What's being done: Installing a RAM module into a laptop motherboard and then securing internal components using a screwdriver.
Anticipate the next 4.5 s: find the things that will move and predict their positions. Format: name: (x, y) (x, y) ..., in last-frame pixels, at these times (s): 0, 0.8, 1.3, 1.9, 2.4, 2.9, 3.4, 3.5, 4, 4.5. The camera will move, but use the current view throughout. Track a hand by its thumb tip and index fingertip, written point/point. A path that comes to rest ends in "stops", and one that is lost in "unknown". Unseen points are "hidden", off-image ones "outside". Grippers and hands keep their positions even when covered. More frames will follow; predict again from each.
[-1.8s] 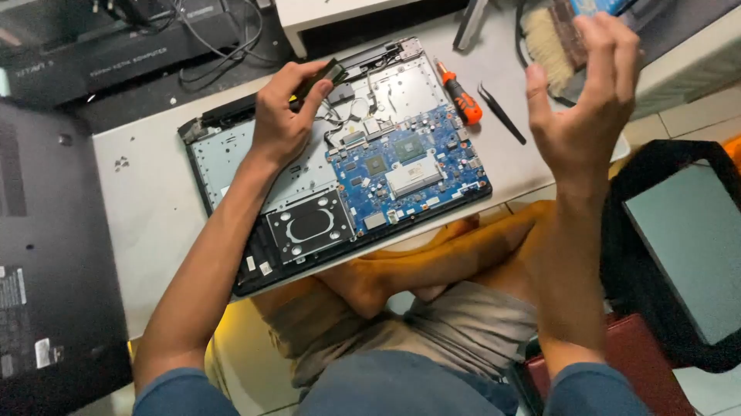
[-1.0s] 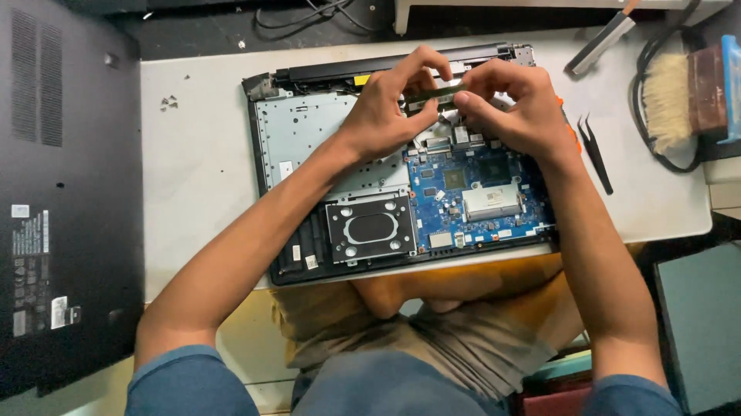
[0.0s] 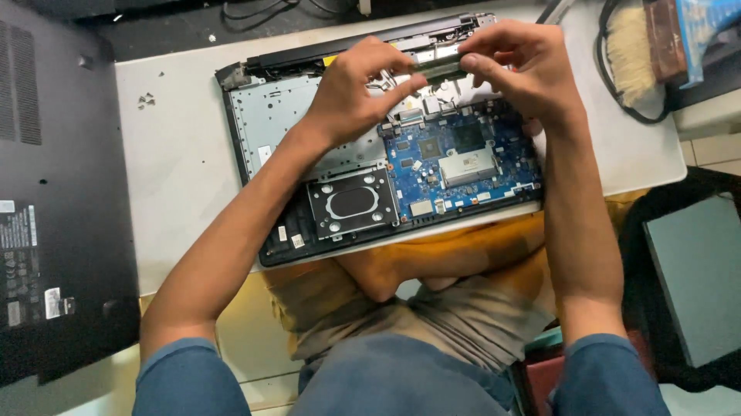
green RAM module: (440, 69) (470, 157) (470, 163) stops
black curved tweezers: (564, 107) (564, 107) (564, 107) (564, 107) (564, 107) (564, 107) (564, 107) (564, 107) (555, 91) (612, 94)
left hand: (423, 84)/(417, 75) (450, 160)/(440, 156) (451, 162)/(443, 153) (448, 160)/(441, 150) (448, 161)/(442, 152) (443, 169)/(430, 162) (438, 164)/(441, 152) (432, 127)/(432, 109) (410, 76)/(394, 76) (396, 87)/(402, 74)
right hand: (463, 64)/(461, 52) (496, 150)/(493, 144) (492, 150)/(489, 149) (492, 147)/(487, 146) (489, 151)/(484, 146) (490, 153)/(486, 145) (515, 178)/(497, 140) (541, 156)/(547, 116) (528, 88)/(543, 75) (599, 67)/(596, 71)

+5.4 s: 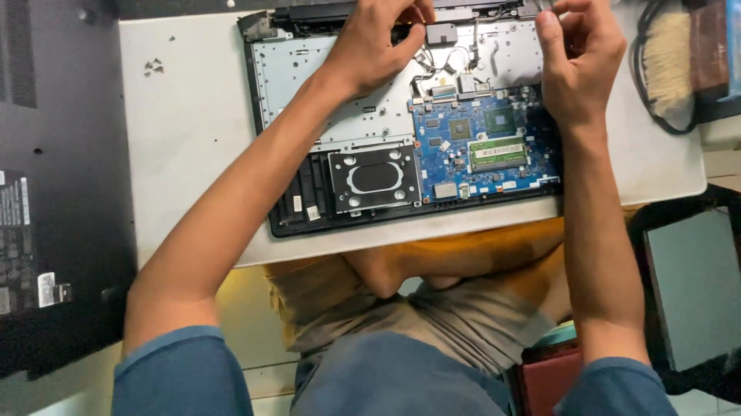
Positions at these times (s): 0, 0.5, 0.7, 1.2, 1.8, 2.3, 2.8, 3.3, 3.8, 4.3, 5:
black curved tweezers: (588, 66) (549, 54) (539, 62) (545, 64) (469, 52) (489, 56) (501, 29) outside outside outside outside
left hand: (422, 24)/(430, 22) (411, 72)/(418, 60) (412, 71)/(419, 60) (412, 68)/(418, 63) (404, 75)/(416, 69) (425, 73)/(416, 68) (419, 59)/(414, 57) (394, 57)/(388, 60) (393, 55)/(385, 58) (394, 51)/(388, 53) (392, 49)/(386, 48)
right hand: (545, 13)/(550, 18) (532, 40)/(533, 44) (523, 53)/(527, 58) (522, 55)/(520, 58) (448, 66)/(452, 69) (462, 60)/(461, 63) (470, 28)/(475, 43) outside/(519, 7) outside/(541, 3) (513, 1)/outside outside

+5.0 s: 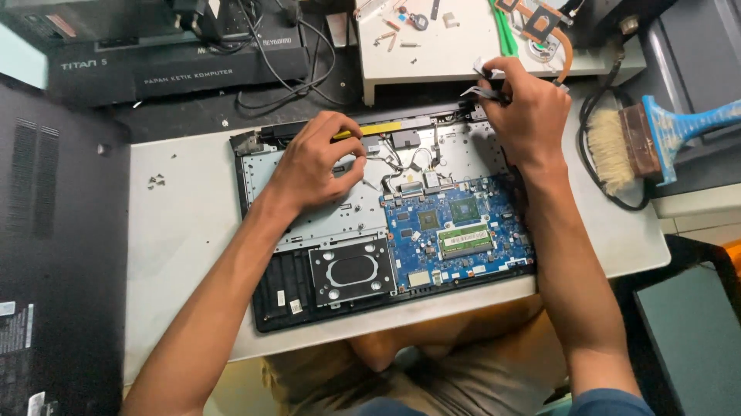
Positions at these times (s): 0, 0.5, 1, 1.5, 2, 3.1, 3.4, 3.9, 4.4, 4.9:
black curved tweezers: (491, 95) (458, 132) (422, 172) (384, 216) (384, 222) (385, 207) (385, 210) (385, 214) (385, 219) (381, 223)
small dark circuit board: (484, 69) (447, 111) (373, 200) (361, 221) (362, 218) (361, 213) (362, 217) (362, 215) (356, 224) (350, 224)
right hand: (480, 82)/(490, 69) (453, 114)/(454, 113) (380, 209)/(367, 180) (369, 238)/(359, 205) (366, 238)/(359, 213) (362, 219)/(371, 215) (361, 218)/(366, 220) (362, 210)/(373, 222) (368, 228)/(356, 205) (363, 230)/(339, 204)

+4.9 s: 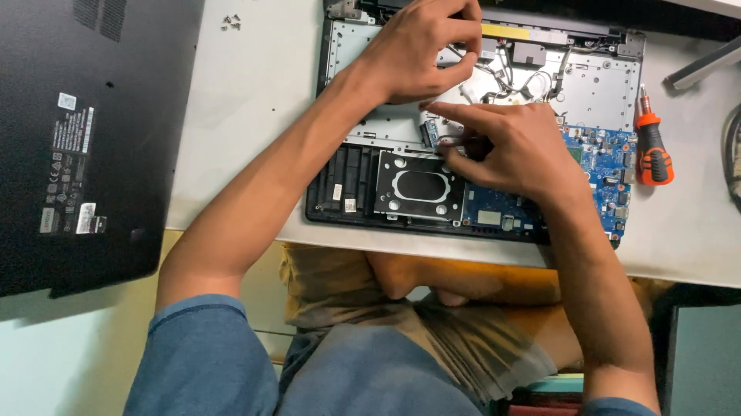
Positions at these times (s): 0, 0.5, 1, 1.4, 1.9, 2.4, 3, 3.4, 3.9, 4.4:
black curved tweezers: (469, 141) (467, 139) (471, 140) (481, 136) (638, 69) (720, 147) (734, 135) stops
orange and black screwdriver: (652, 144) (652, 144) (652, 144) (652, 144) (652, 144) (652, 144) (732, 89) outside outside outside
right hand: (446, 144)/(428, 106) (452, 142)/(446, 116) (452, 143)/(446, 117) (455, 141)/(448, 108) (620, 88)/(606, 44) (697, 136)/(699, 135) (716, 98)/(725, 85) outside outside outside

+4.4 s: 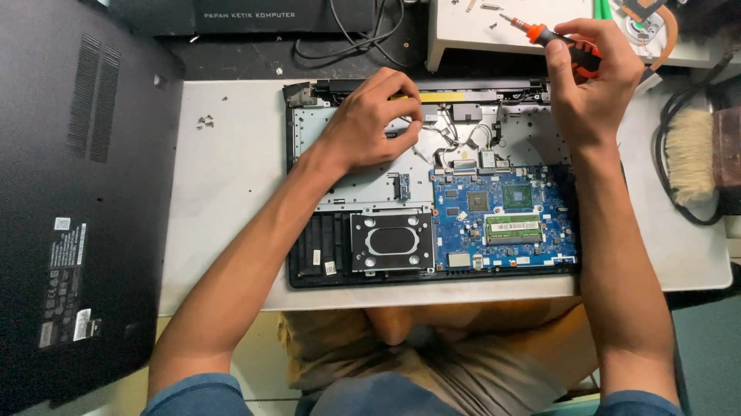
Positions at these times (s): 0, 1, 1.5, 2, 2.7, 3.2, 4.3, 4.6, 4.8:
orange and black screwdriver: (559, 44) (538, 20) (503, 81) (506, 80) (507, 80) (505, 85) (497, 102) stops
left hand: (419, 125)/(416, 124) (419, 113)/(415, 118) (430, 106)/(431, 103) (422, 103)/(433, 96) (424, 102)/(426, 95) (429, 110)/(424, 103) (432, 123)/(428, 117) (445, 137)/(431, 109) (404, 124)/(393, 129)
right hand: (558, 43)/(560, 33) (532, 8)/(529, 6) (485, 75)/(481, 74) (494, 76)/(491, 73) (495, 77)/(491, 72) (493, 79)/(489, 79) (479, 108)/(478, 96) (475, 106)/(473, 96) (482, 105)/(492, 92)

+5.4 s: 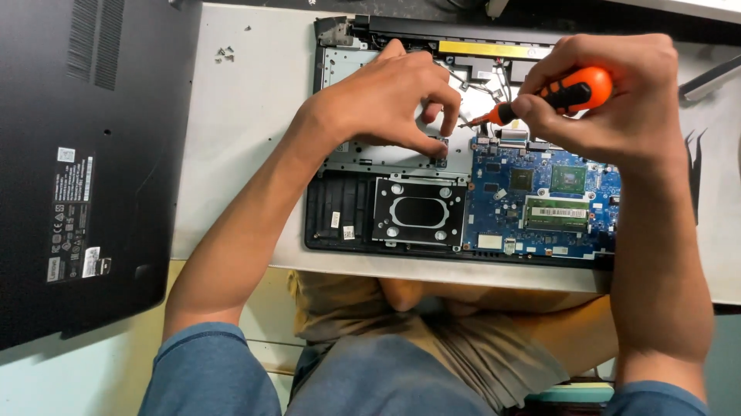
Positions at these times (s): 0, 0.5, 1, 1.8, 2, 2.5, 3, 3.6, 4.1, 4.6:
orange and black screwdriver: (549, 99) (544, 106) (523, 115) (521, 118) (521, 120) (525, 118) (520, 121) (475, 111) (464, 117) (552, 103)
left hand: (446, 159)/(437, 138) (445, 153)/(430, 145) (443, 160)/(426, 144) (440, 169)/(433, 143) (440, 168)/(432, 142) (439, 168)/(434, 139) (441, 170)/(431, 140) (439, 172)/(433, 148) (438, 175)/(432, 153) (457, 138)/(456, 135)
right hand: (514, 98)/(530, 94) (513, 103)/(528, 103) (489, 119)/(507, 117) (483, 119)/(503, 118) (485, 120)/(503, 121) (494, 115)/(509, 118) (488, 122)/(503, 122) (456, 139)/(461, 102) (431, 125)/(476, 118) (570, 99)/(555, 88)

